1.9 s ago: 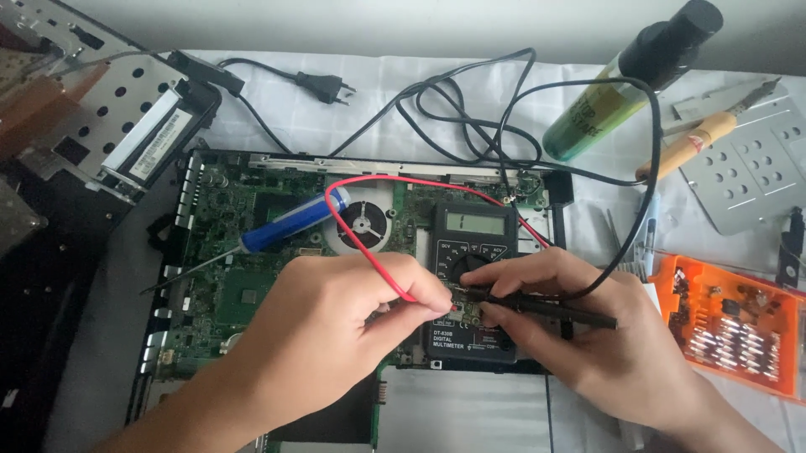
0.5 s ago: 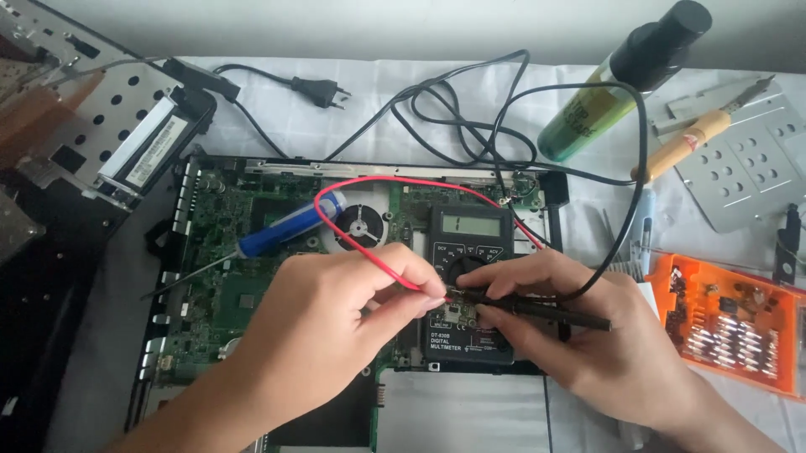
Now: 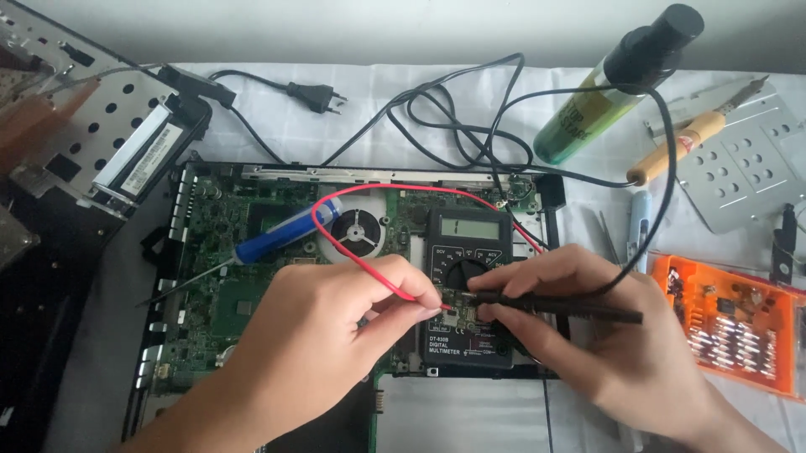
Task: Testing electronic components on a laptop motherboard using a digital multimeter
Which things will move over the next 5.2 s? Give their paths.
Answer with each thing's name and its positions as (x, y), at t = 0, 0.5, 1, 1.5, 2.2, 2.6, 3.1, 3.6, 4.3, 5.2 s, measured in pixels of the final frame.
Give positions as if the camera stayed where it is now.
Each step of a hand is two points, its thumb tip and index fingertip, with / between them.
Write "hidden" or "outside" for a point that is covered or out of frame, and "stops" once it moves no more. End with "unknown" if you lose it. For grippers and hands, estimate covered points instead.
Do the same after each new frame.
red multimeter test lead: (368, 268) (364, 266) (365, 265) (368, 266) (370, 255) (372, 256) (372, 258) (371, 258) (368, 251) (374, 258)
black multimeter probe: (560, 307) (554, 318) (555, 328) (554, 329) (553, 330) (554, 331) (556, 332) (547, 323) (492, 275) (502, 266)
right hand: (503, 318)/(505, 300) (501, 325)/(493, 305) (501, 333)/(515, 328) (505, 329)/(523, 330) (506, 331)/(520, 334) (504, 331)/(518, 336) (509, 335)/(524, 336) (496, 331)/(499, 310) (479, 314)/(484, 298) (484, 311)/(493, 299)

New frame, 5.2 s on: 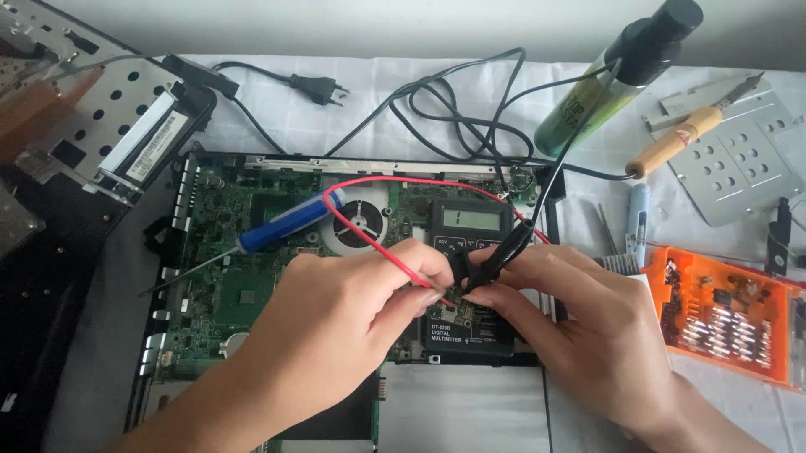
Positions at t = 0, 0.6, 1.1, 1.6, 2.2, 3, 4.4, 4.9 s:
red multimeter test lead: (377, 247) (378, 250) (379, 251) (380, 252) (379, 251) (381, 277) (369, 259) (368, 263)
left hand: (430, 290)/(433, 286) (438, 291)/(442, 282) (439, 296)/(448, 284) (442, 299)/(449, 288) (441, 297)/(449, 291) (428, 297)/(452, 318) (415, 303)/(426, 304) (416, 305)/(427, 305)
right hand: (485, 299)/(494, 287) (486, 295)/(485, 272) (487, 297)/(485, 272) (487, 297)/(487, 271) (489, 296)/(487, 272) (492, 293)/(484, 263) (494, 299)/(485, 280) (495, 297)/(485, 284)

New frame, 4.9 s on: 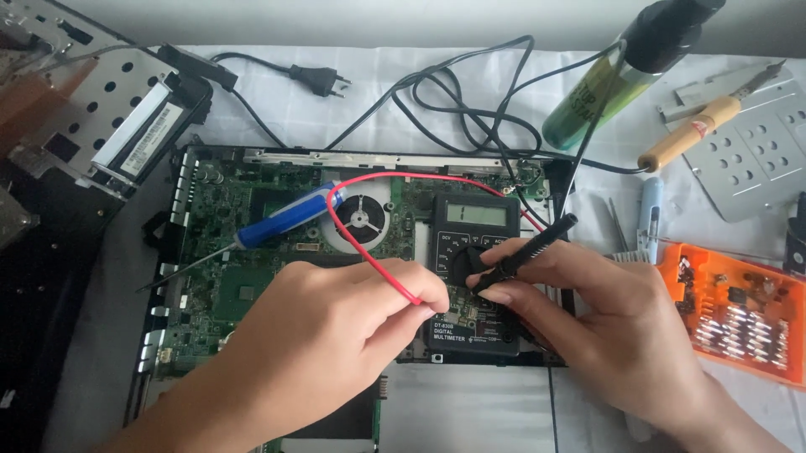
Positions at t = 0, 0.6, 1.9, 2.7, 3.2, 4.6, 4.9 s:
red multimeter test lead: (369, 259) (373, 267) (371, 266) (365, 247) (364, 240) stops
left hand: (419, 303)/(430, 304) (397, 307)/(432, 318) (411, 313)/(431, 323) (405, 297)/(422, 297) (410, 284)/(415, 293) (417, 282)/(424, 286) (419, 284)/(424, 287)

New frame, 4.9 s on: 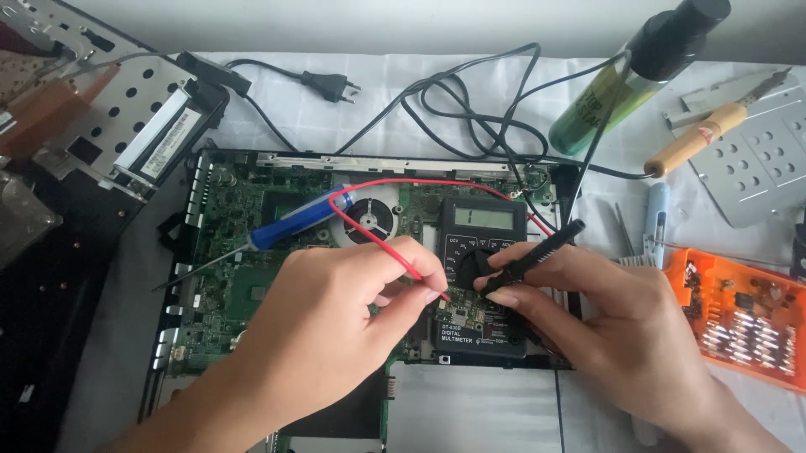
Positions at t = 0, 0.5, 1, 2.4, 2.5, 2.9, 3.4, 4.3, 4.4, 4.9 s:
red multimeter test lead: (378, 240) (379, 263) (377, 267) (379, 279) (380, 279) (382, 281) (377, 276) (377, 270) (379, 267) (384, 244)
left hand: (428, 286)/(432, 289) (423, 306)/(439, 307) (432, 304)/(449, 311) (409, 305)/(435, 329) (412, 304)/(432, 331) (416, 320)/(440, 340) (418, 310)/(441, 322) (437, 306)/(440, 315) (437, 302)/(439, 312) (439, 300)/(425, 304)

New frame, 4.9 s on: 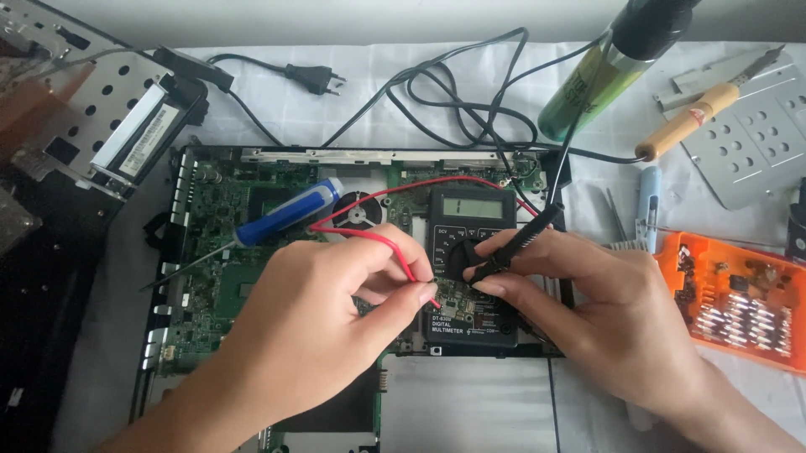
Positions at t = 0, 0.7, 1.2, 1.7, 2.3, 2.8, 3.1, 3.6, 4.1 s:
red multimeter test lead: (369, 235) (363, 256) (357, 257) (357, 262) (360, 267) stops
black multimeter probe: (515, 243) (517, 247) (563, 307) (541, 352) (540, 351) (540, 353) (543, 357) stops
left hand: (426, 290)/(412, 295) (425, 295)/(424, 299) (423, 298)/(422, 294) (423, 293)/(420, 296) (421, 296)/(422, 298) (433, 296)/(420, 305) (433, 301)/(426, 304) stops
right hand: (493, 290)/(496, 280) (495, 293)/(491, 279) (505, 314)/(513, 292) (492, 331)/(528, 338) (489, 332)/(528, 340) (487, 334)/(525, 342) (486, 332)/(529, 343) stops

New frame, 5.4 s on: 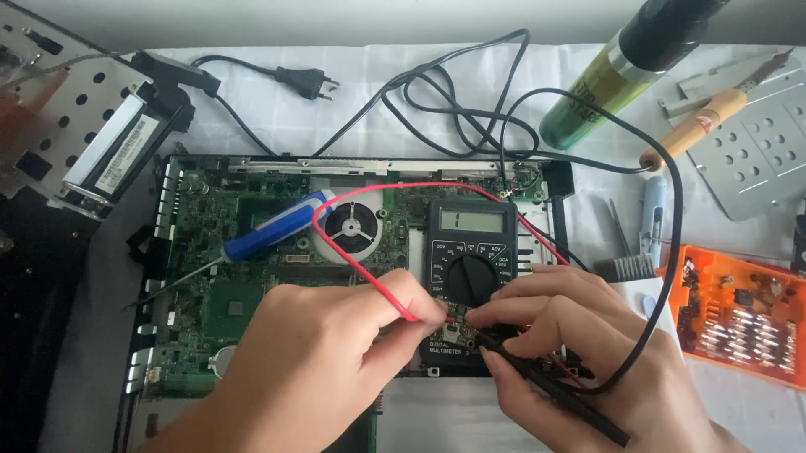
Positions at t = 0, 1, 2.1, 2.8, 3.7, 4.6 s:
red multimeter test lead: (361, 271) (330, 283) (377, 237) (373, 246) (374, 246) (380, 256)
black multimeter probe: (549, 385) (552, 376) (551, 368) (575, 340) (538, 372) (546, 381)
small green circuit board: (456, 325) (458, 324) (461, 309) (461, 304) (459, 304) (466, 312)
left hand: (422, 322)/(422, 319) (423, 333)/(391, 314) (439, 288)/(447, 301) (433, 288)/(449, 293) (433, 292)/(446, 298) (440, 301)/(455, 308)
right hand: (489, 360)/(523, 370) (490, 357)/(520, 356) (496, 351)/(513, 346) (511, 330)/(535, 331) (491, 342)/(536, 358) (496, 351)/(540, 362)

